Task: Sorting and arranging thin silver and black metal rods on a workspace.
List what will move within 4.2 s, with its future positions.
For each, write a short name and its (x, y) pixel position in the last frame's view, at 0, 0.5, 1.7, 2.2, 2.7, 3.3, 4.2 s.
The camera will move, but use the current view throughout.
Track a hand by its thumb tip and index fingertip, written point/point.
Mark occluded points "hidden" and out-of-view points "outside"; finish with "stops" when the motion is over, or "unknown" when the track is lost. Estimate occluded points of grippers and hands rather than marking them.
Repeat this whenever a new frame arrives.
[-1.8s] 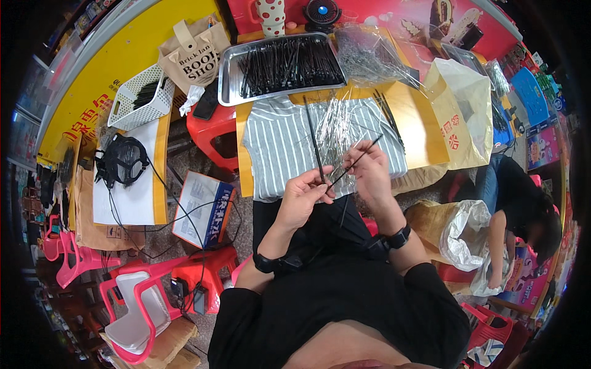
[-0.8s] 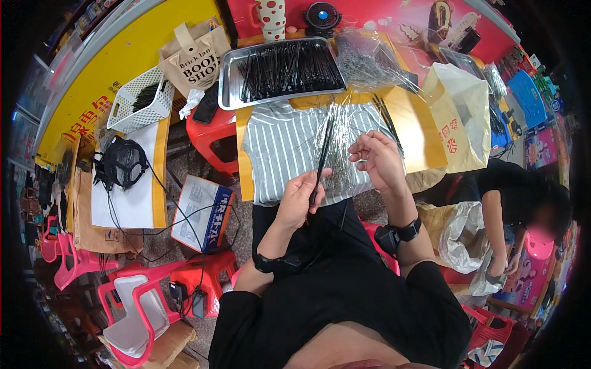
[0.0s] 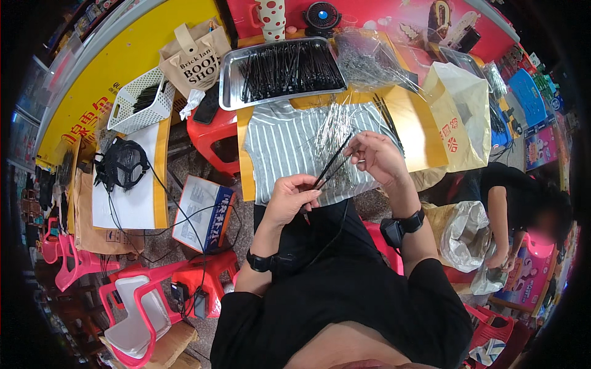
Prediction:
black hinged metal rod: (330, 168) (329, 168) (331, 168) (326, 162) (245, 74) hidden hidden
black hinged metal rod: hidden hidden hidden hidden hidden (387, 120) (343, 146)
left hand: (317, 193)/(320, 185) (315, 184)/(316, 182) (322, 188)/(323, 183) (319, 184)/(322, 176) (252, 91)/(255, 84) (287, 142)/(288, 128) (352, 180)/(357, 183)
right hand: (361, 136)/(354, 143) (359, 147)/(352, 150) (331, 176)/(333, 171) (331, 171)/(333, 160) (349, 171)/(350, 160) (398, 142)/(401, 137) (356, 183)/(358, 173)

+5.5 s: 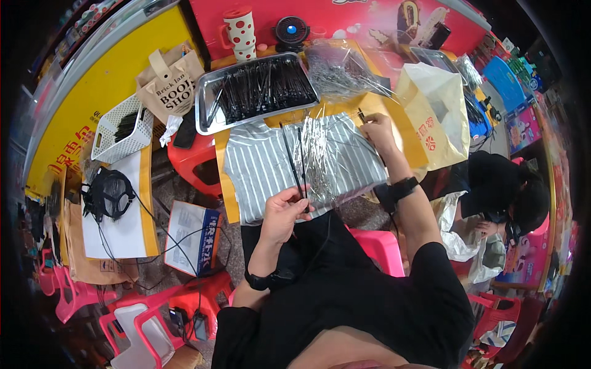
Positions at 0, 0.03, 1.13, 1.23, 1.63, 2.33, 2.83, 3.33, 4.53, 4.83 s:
black hinged metal rod: (297, 171) (298, 171) (306, 172) (305, 172) (308, 176) (310, 185) (311, 191) stops
thin silver wire: hidden hidden (351, 138) (352, 141) (378, 151) (326, 181) (321, 185) (320, 188) stops
left hand: (305, 201)/(309, 190) (306, 201)/(309, 190) (313, 204)/(314, 188) (313, 204)/(314, 188) (314, 207)/(315, 187) (313, 212)/(317, 194) stops
right hand: (361, 128)/(363, 122) (359, 126)/(361, 120) (374, 138)/(376, 136) (372, 142)/(373, 138) (396, 150)/(396, 145) (334, 177)/(329, 174) (330, 179)/(324, 177) (327, 177)/(321, 174) (321, 180)/(314, 178) (322, 179)/(316, 177)

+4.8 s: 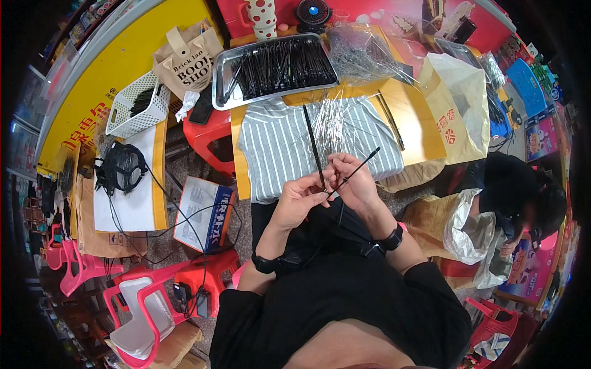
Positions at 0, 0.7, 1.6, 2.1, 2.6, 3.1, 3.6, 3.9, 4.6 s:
black hinged metal rod: (326, 175) (324, 166) (331, 165) (335, 161) (335, 162) (306, 149) (233, 71) hidden hidden
black hinged metal rod: (392, 120) (392, 120) (392, 120) (392, 120) (392, 120) (392, 120) (392, 120) (394, 114) (386, 175)
left hand: (327, 195)/(332, 174) (307, 192)/(315, 178) (322, 186)/(325, 181) (326, 186)/(327, 180) (329, 187)/(330, 182) (302, 169)/(304, 157) (237, 83)/(238, 74) (269, 101)/(268, 87) (369, 183)/(373, 180)
right hand: (337, 160)/(332, 158) (372, 136)/(361, 141) (351, 156)/(347, 150) (335, 173)/(336, 168) (337, 173)/(338, 171) (345, 165)/(341, 159) (381, 154)/(381, 150) (401, 137)/(406, 130) (394, 177)/(398, 169)

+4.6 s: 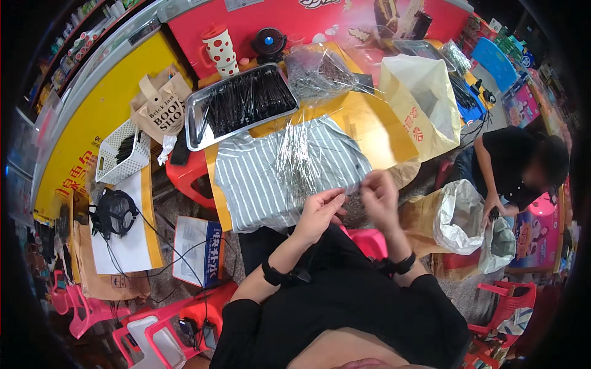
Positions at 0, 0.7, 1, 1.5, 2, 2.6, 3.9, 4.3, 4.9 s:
black hinged metal rod: (351, 187) (296, 183) (287, 179) (277, 177) (282, 176) (300, 186) (307, 188) (312, 191) (307, 192)
thin silver wire: hidden hidden hidden (307, 145) (348, 140) (315, 184) hidden hidden hidden
left hand: (339, 197)/(344, 194) (306, 205)/(307, 189) (306, 205)/(305, 190) (299, 204)/(300, 192) (302, 205)/(301, 188) (308, 211)/(307, 188) (308, 213)/(309, 194) (299, 220)/(300, 210) (305, 216)/(307, 211)
right hand: (364, 187)/(366, 178) (340, 132)/(338, 126) (336, 120)/(333, 120) (312, 156)/(307, 149) (360, 128)/(360, 127) (325, 172)/(319, 175) (325, 173)/(320, 177) (336, 162)/(330, 169) (329, 168)/(322, 176)

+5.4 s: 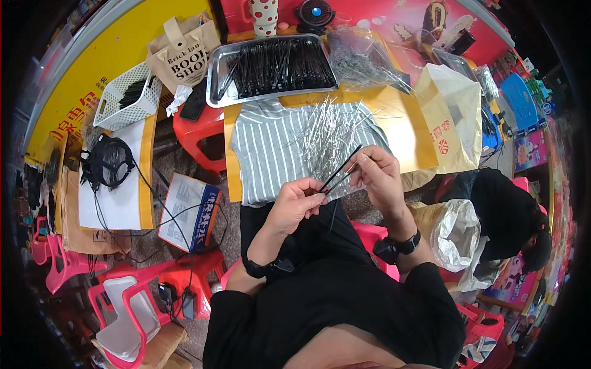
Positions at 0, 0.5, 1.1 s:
right hand: (360, 159)/(352, 163) (334, 181)/(336, 176) (336, 175)/(337, 168)

